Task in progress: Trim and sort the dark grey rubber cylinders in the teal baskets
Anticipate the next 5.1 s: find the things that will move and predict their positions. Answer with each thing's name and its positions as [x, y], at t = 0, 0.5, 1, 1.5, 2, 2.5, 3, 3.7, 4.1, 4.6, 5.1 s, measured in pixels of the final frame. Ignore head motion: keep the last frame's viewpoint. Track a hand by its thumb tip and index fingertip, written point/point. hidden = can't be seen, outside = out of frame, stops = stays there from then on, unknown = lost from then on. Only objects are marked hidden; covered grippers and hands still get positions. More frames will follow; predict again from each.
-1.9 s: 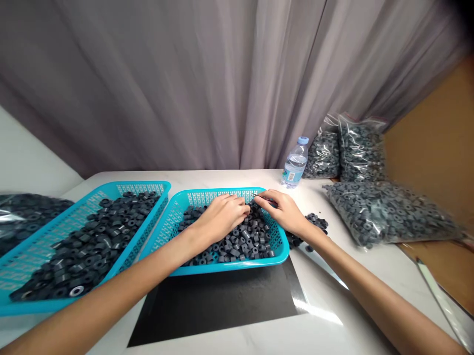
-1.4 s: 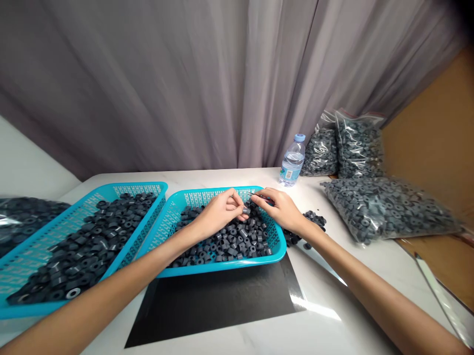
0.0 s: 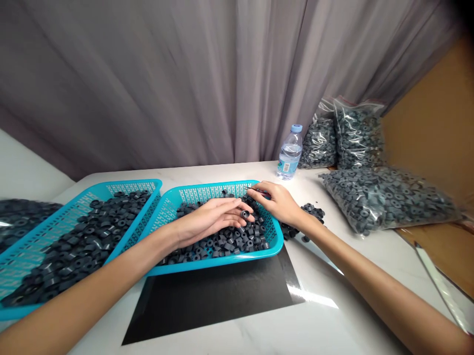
small teal plastic basket: [213, 231] [218, 225] [222, 220] [209, 229] stops
small metal trimming tool: [256, 190] [256, 192] [264, 189] [259, 202] [259, 201] [259, 199] [231, 220] [248, 194] [266, 190] [259, 199] [258, 199]
dark grey rubber cylinder: [245, 215] [244, 231] [202, 224] [204, 246] [127, 220] hidden hidden hidden hidden hidden hidden
dark grey rubber cylinder: hidden hidden hidden hidden hidden hidden [212, 241] [182, 240] [175, 237] hidden hidden
left hand: [243, 200]/[253, 212] [242, 227]/[248, 225] [209, 234]/[207, 224] [211, 254]/[211, 247] [140, 223]/[139, 219] [104, 212]/[97, 206] [217, 252]/[213, 234] [175, 242]/[193, 228] [171, 241]/[182, 231] [165, 222]/[167, 220] [191, 225]/[187, 232]
right hand: [250, 192]/[250, 197] [252, 198]/[256, 194] [262, 192]/[258, 195] [257, 208]/[262, 207] [260, 205]/[262, 206] [260, 202]/[261, 204] [208, 239]/[216, 240] [239, 201]/[241, 202] [264, 193]/[259, 187] [254, 200]/[253, 200] [252, 200]/[254, 203]

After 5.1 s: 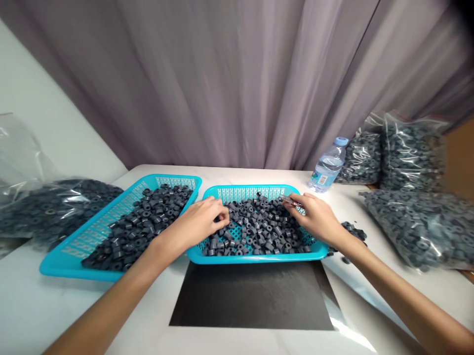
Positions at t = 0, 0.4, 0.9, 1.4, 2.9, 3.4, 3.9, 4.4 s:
dark grey rubber cylinder: hidden hidden hidden hidden [222, 239] [226, 228] [235, 232] hidden
left hand: [231, 219]/[226, 225] [231, 225]/[225, 229] [226, 215]/[220, 219] [216, 213]/[229, 221] [233, 241]/[229, 249] [227, 220]/[232, 225] [232, 225]/[243, 228] [192, 202]/[193, 203]

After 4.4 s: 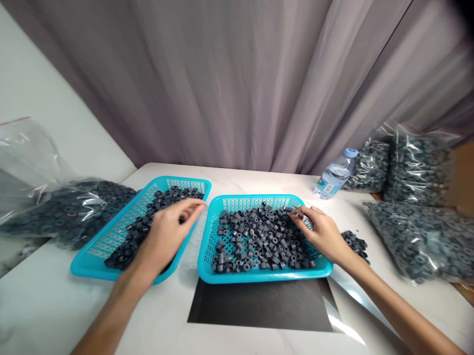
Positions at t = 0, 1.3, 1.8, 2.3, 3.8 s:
left hand: [208, 211]/[208, 210] [248, 236]/[243, 231] [252, 237]/[255, 232] [248, 236]/[253, 235] [239, 246]/[236, 254]

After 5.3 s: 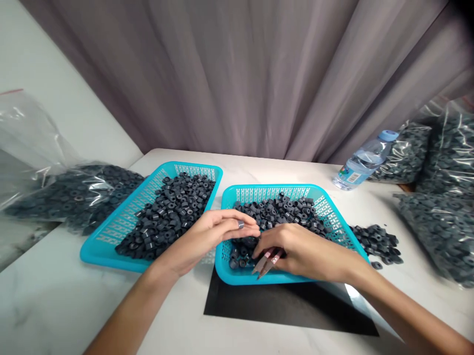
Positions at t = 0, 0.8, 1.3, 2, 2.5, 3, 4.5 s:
small metal trimming tool: [266, 263] [266, 262] [274, 223] [274, 204] [261, 259] [254, 267] [350, 230]
dark grey rubber cylinder: hidden hidden [260, 232] [264, 223] hidden hidden hidden
left hand: [243, 221]/[254, 225] [238, 218]/[254, 219] [247, 226]/[256, 218] [266, 231]/[262, 221] [189, 193]/[188, 187] [220, 200]/[222, 200] [252, 201]/[252, 203]
right hand: [272, 260]/[257, 269] [269, 268]/[262, 269] [260, 232]/[260, 235] [267, 208]/[274, 223] [263, 262]/[255, 267] [260, 270]/[257, 268] [341, 231]/[336, 228]

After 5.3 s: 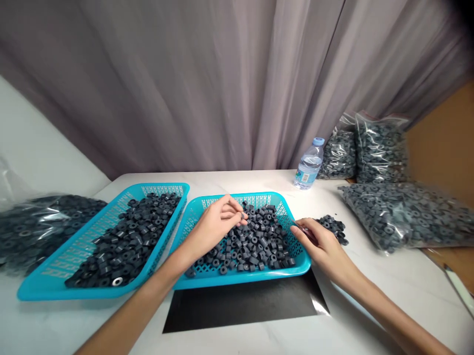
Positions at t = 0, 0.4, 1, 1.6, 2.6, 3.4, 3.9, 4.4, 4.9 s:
small metal trimming tool: [303, 230] [303, 227] [303, 228] [302, 228] [303, 228] [296, 240] [295, 245] [296, 248] [295, 250]
dark grey rubber cylinder: [244, 216] [257, 219] [264, 221] [197, 190] hidden hidden hidden hidden hidden
dark grey rubber cylinder: hidden hidden hidden hidden [265, 230] [279, 240] [282, 246] [284, 248] [284, 249]
left hand: [245, 213]/[241, 215] [263, 228]/[264, 218] [265, 220]/[272, 218] [201, 184]/[209, 188] [265, 229]/[274, 227] [280, 241]/[281, 238] [283, 245]/[284, 241] [285, 247]/[285, 245] [285, 249]/[285, 246]
right hand: [294, 228]/[293, 234] [296, 227]/[295, 236] [296, 228]/[296, 236] [295, 229]/[293, 236] [296, 229]/[296, 233] [308, 252]/[302, 228] [305, 254]/[304, 229] [304, 256]/[304, 231] [304, 258]/[304, 233]

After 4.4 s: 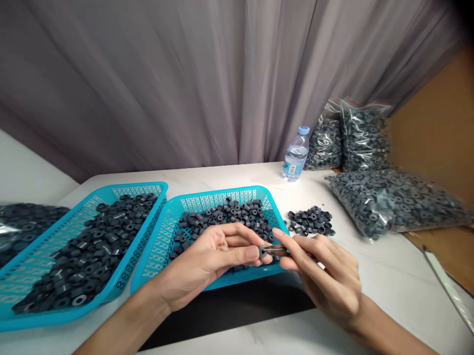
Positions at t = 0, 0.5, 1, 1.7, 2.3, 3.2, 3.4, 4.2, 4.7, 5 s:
small metal trimming tool: [276, 251] [276, 253] [275, 254] [295, 220] [297, 205] [289, 209] [286, 212] stops
dark grey rubber cylinder: [263, 253] [263, 254] [263, 256] [248, 251] hidden hidden hidden hidden hidden hidden
dark grey rubber cylinder: hidden hidden hidden hidden hidden hidden [199, 227] [210, 240] [213, 241] [214, 245]
left hand: [264, 252]/[265, 249] [264, 254]/[264, 251] [265, 256]/[265, 249] [245, 248]/[244, 244] [151, 193]/[150, 187] [219, 203]/[215, 204] [206, 222]/[199, 224] [216, 251]/[214, 237] [215, 248]/[221, 238] [214, 247]/[220, 243]
right hand: [286, 258]/[283, 233] [287, 260]/[283, 235] [288, 260]/[281, 237] [304, 231]/[297, 209] [302, 210]/[298, 202] [295, 214]/[290, 207] [293, 216]/[289, 210] [294, 220]/[291, 213] stops

